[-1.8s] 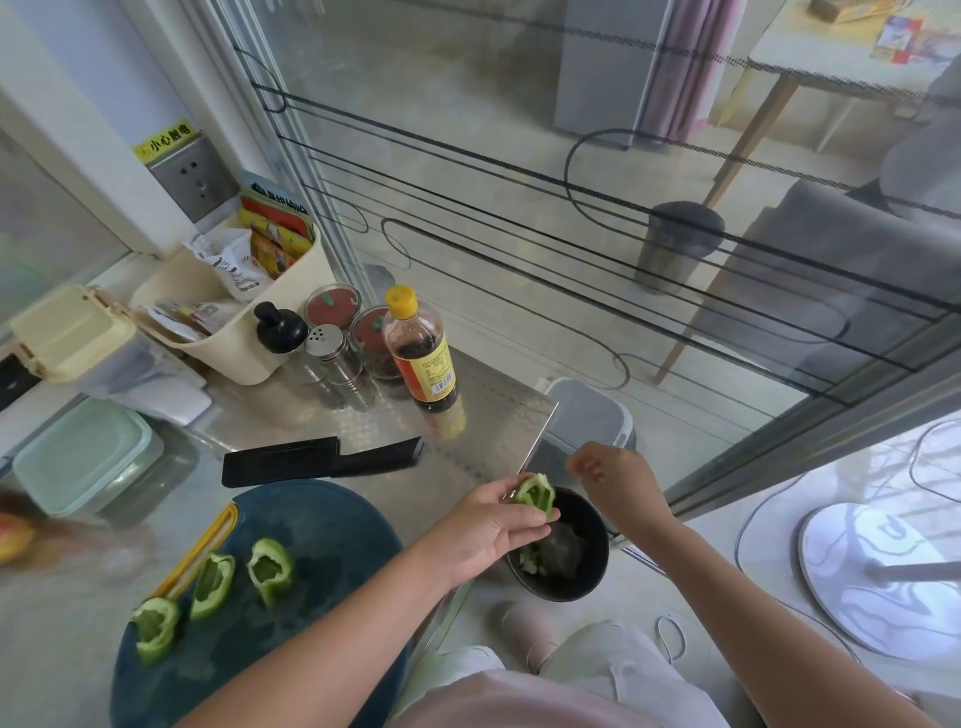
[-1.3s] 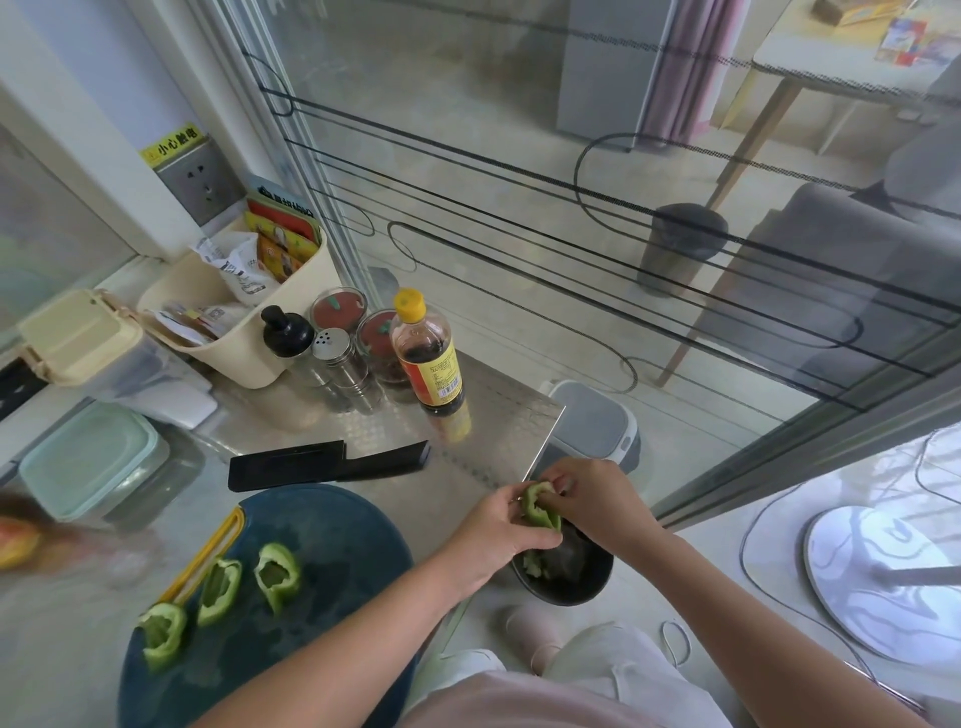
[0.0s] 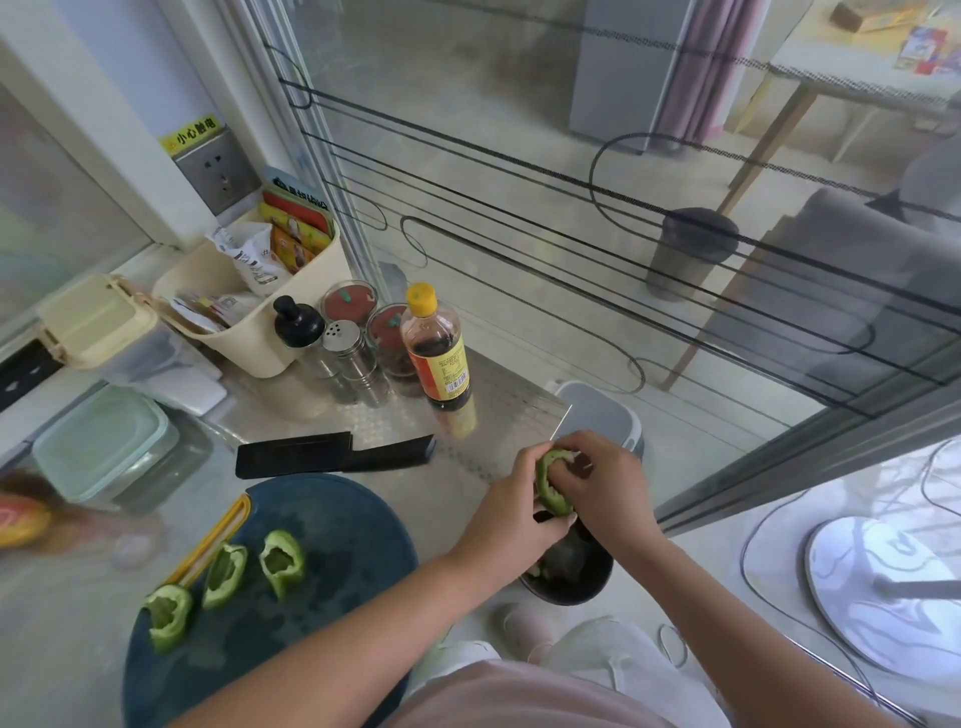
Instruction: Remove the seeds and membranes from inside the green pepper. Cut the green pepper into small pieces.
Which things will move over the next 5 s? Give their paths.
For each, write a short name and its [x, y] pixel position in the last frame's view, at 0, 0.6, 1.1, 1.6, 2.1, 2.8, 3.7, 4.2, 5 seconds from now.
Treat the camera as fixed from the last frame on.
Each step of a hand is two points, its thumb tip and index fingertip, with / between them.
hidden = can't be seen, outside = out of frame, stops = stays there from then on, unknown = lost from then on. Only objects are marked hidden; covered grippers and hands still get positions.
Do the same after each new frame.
black kitchen knife: [332, 453] [332, 453] [332, 453] [332, 453] [332, 453] [332, 453] [332, 453] [309, 458] [325, 450]
green pepper piece: [553, 480] [562, 480] [552, 486] [532, 481] [525, 485] [527, 476] [446, 470] [252, 590] [224, 639]
left hand: [579, 516]/[557, 444] [585, 514]/[575, 441] [577, 517]/[573, 452] [547, 505]/[548, 485] [532, 506]/[536, 490] [526, 493]/[544, 480] [466, 501]/[460, 457] [289, 620]/[263, 552] [229, 595]/[204, 577]
right hand: [554, 464]/[546, 456] [566, 462]/[560, 463] [562, 470]/[552, 464] [610, 480]/[580, 482] [614, 485]/[595, 478] [560, 480]/[555, 466] [515, 463]/[519, 466] [350, 470]/[328, 462] [353, 474]/[358, 446]

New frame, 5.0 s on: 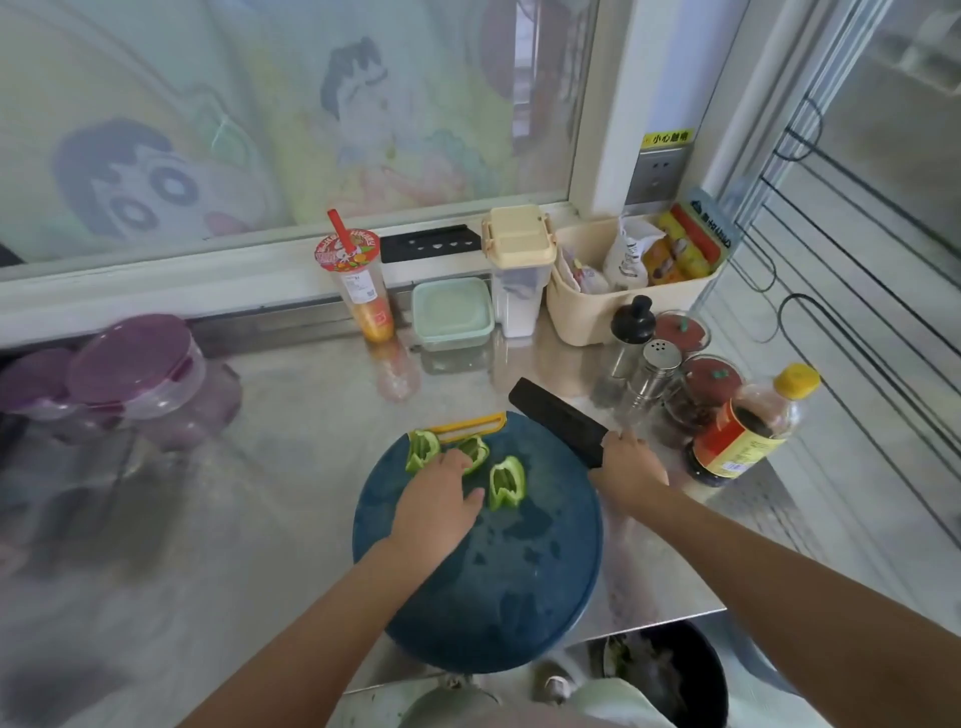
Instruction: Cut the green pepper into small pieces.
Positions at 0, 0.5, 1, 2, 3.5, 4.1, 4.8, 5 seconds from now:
black kitchen knife: [578, 431] [569, 443] [578, 463] [536, 488] [526, 477] [539, 502] stops
green pepper piece: [460, 505] [433, 511] stops
green pepper piece: [508, 482] [508, 482] [531, 491] [524, 488] [520, 485] [521, 489] stops
left hand: [483, 480]/[471, 454] [488, 448]/[479, 460] [535, 504]/[549, 459] [542, 498]/[522, 476] [535, 494]/[516, 477] [539, 497]/[521, 478] [521, 501]/[514, 485] [521, 500]/[513, 480]
right hand: [594, 468]/[609, 449] [582, 465]/[600, 488] [586, 498]/[612, 527] [555, 518]/[578, 545] [545, 496]/[564, 539] [559, 521]/[577, 573] [543, 528]/[561, 573] [542, 528]/[561, 572]

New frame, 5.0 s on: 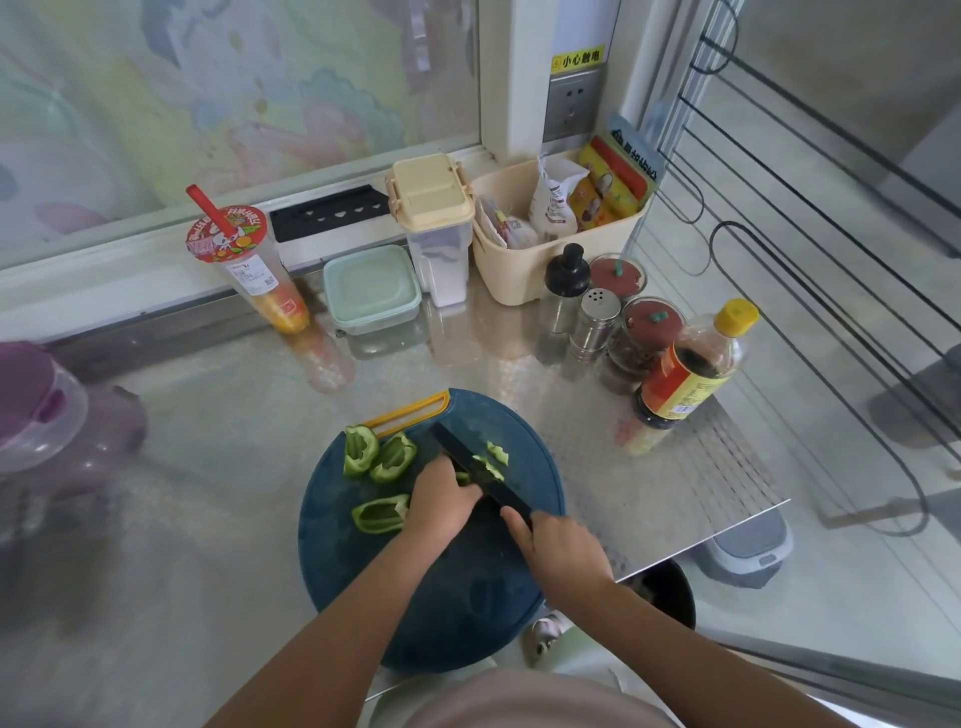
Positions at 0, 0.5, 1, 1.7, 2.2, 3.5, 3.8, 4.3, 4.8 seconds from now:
black kitchen knife: [493, 483] [472, 448] [488, 479] [485, 477] [481, 471] [477, 483] [478, 480] [475, 474] [485, 465]
left hand: [476, 481]/[465, 460] [491, 477]/[467, 464] [491, 481]/[462, 466] [491, 481]/[463, 449] [489, 481]/[461, 456] [486, 488]/[458, 459] [486, 489]/[462, 457] [489, 488]/[458, 458] [478, 502]/[457, 465]
right hand: [501, 508]/[526, 547] [513, 491]/[509, 440] [510, 503]/[539, 551] [506, 501]/[538, 549] [500, 491]/[528, 535] [499, 510]/[524, 557] [499, 506]/[530, 557] [517, 507]/[513, 484] [493, 472]/[499, 517]

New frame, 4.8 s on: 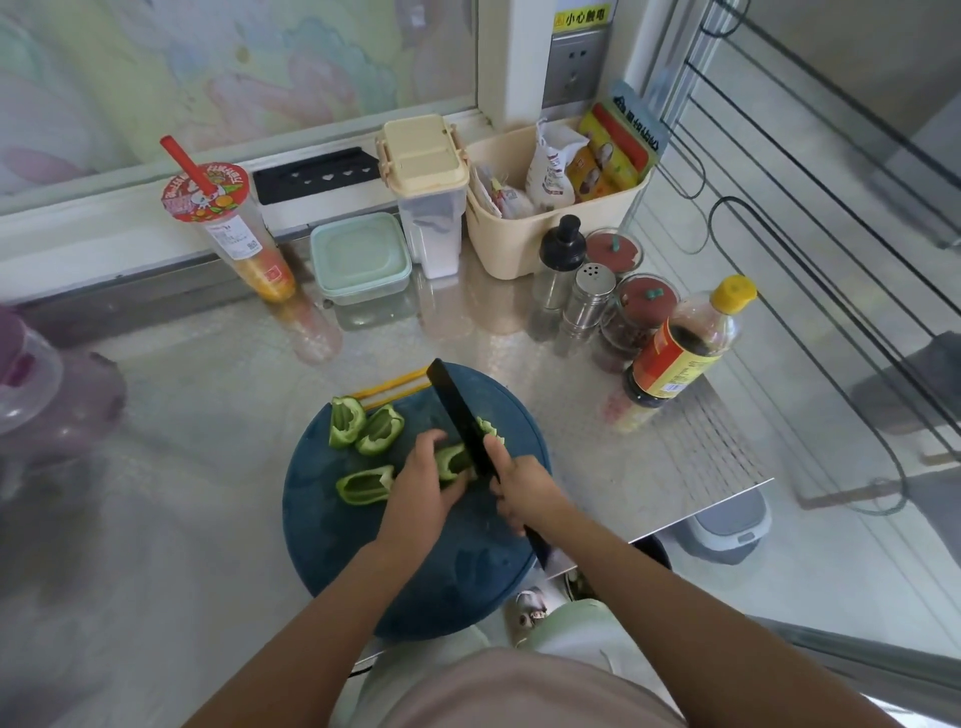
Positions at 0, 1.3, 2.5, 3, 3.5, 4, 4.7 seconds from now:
black kitchen knife: [473, 438] [456, 452] [454, 435] [468, 459] [454, 466] [456, 458] [453, 443]
left hand: [465, 476]/[445, 438] [467, 470]/[438, 438] [460, 471]/[438, 450] [462, 464]/[426, 439] [445, 460]/[433, 437] [459, 459]/[433, 437] [452, 464]/[431, 439]
right hand: [481, 446]/[486, 491] [475, 476]/[503, 527] [460, 437]/[480, 487] [483, 476]/[516, 527] [474, 487]/[498, 539] [478, 480]/[503, 536] [473, 465]/[483, 512]

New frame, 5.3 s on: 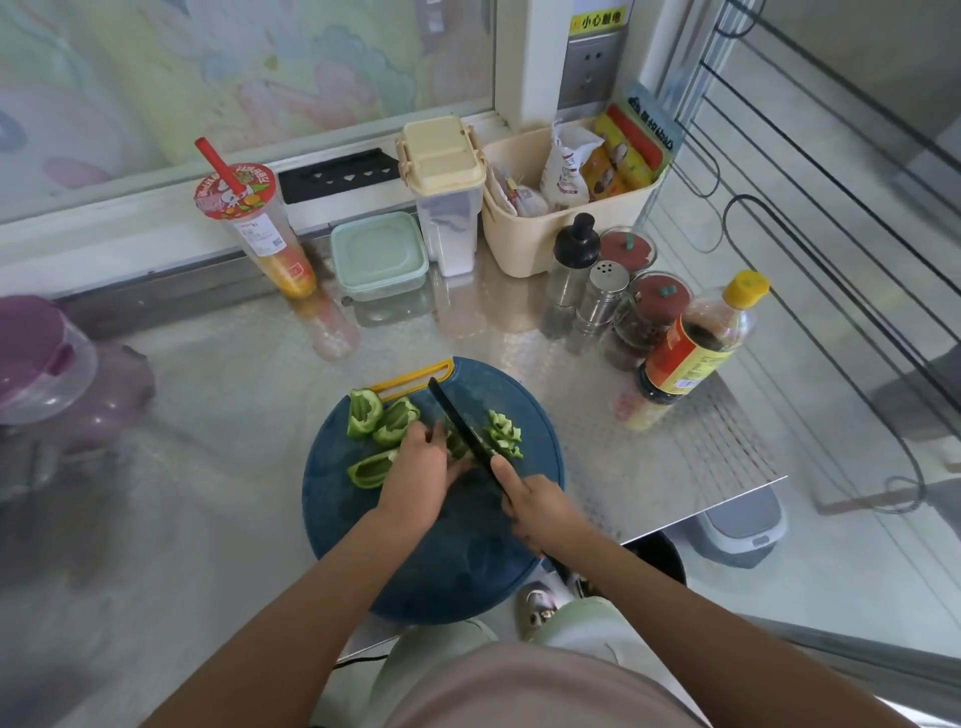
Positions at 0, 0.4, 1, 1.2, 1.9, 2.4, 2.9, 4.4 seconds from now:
left hand: [471, 452]/[443, 419] [469, 452]/[442, 431] [464, 456]/[440, 420] [460, 458]/[439, 424] [435, 456]/[433, 437] [448, 455]/[439, 438] [461, 454]/[436, 417] [458, 462]/[436, 453]
right hand: [490, 460]/[508, 513] [490, 469]/[513, 524] [481, 472]/[513, 526] [479, 475]/[511, 527] [486, 465]/[515, 521] [483, 449]/[507, 499] [486, 447]/[503, 498] [470, 452]/[499, 513]

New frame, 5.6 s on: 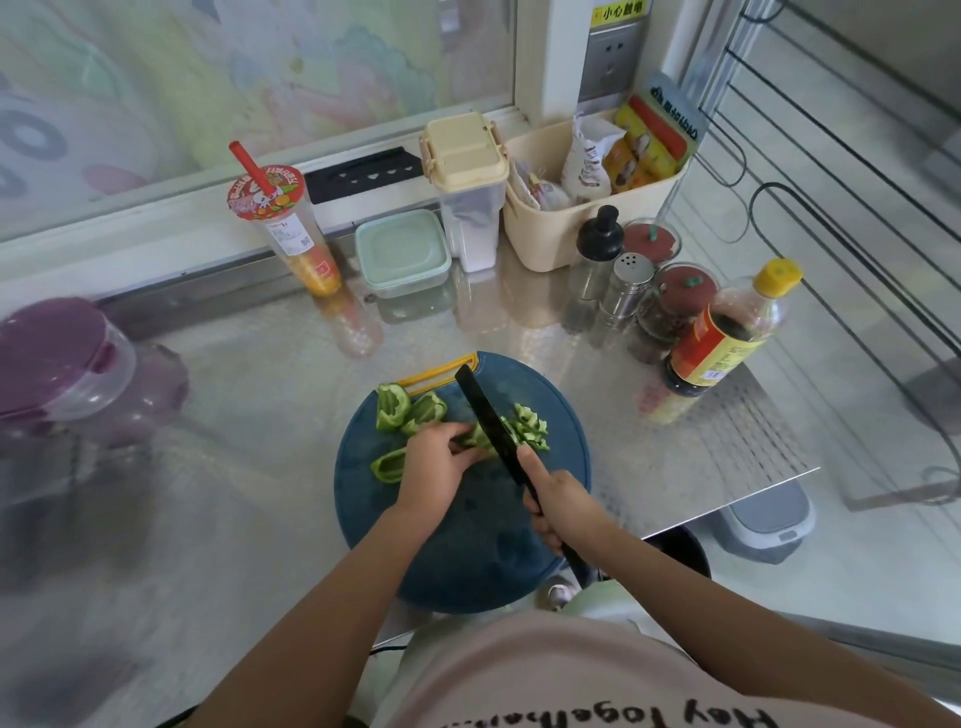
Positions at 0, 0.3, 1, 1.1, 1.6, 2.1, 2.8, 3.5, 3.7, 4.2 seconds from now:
black kitchen knife: [505, 446] [496, 442] [487, 436] [484, 434] [473, 420] [490, 434] [475, 445] [475, 437] [472, 436] [494, 435]
left hand: [485, 447]/[471, 419] [487, 447]/[473, 423] [491, 447]/[478, 436] [490, 448]/[479, 441] [484, 446]/[474, 440] [480, 448]/[475, 443] [474, 445]/[471, 440] [475, 444]/[470, 444] [469, 445]/[466, 449] [485, 454]/[481, 444]
right hand: [517, 445]/[538, 499] [512, 446]/[533, 498] [501, 446]/[521, 502] [500, 445]/[518, 501] [485, 430]/[495, 483] [500, 437]/[527, 491] [488, 459]/[512, 517] [492, 464]/[504, 481] [485, 457]/[502, 500] [504, 444]/[514, 496]

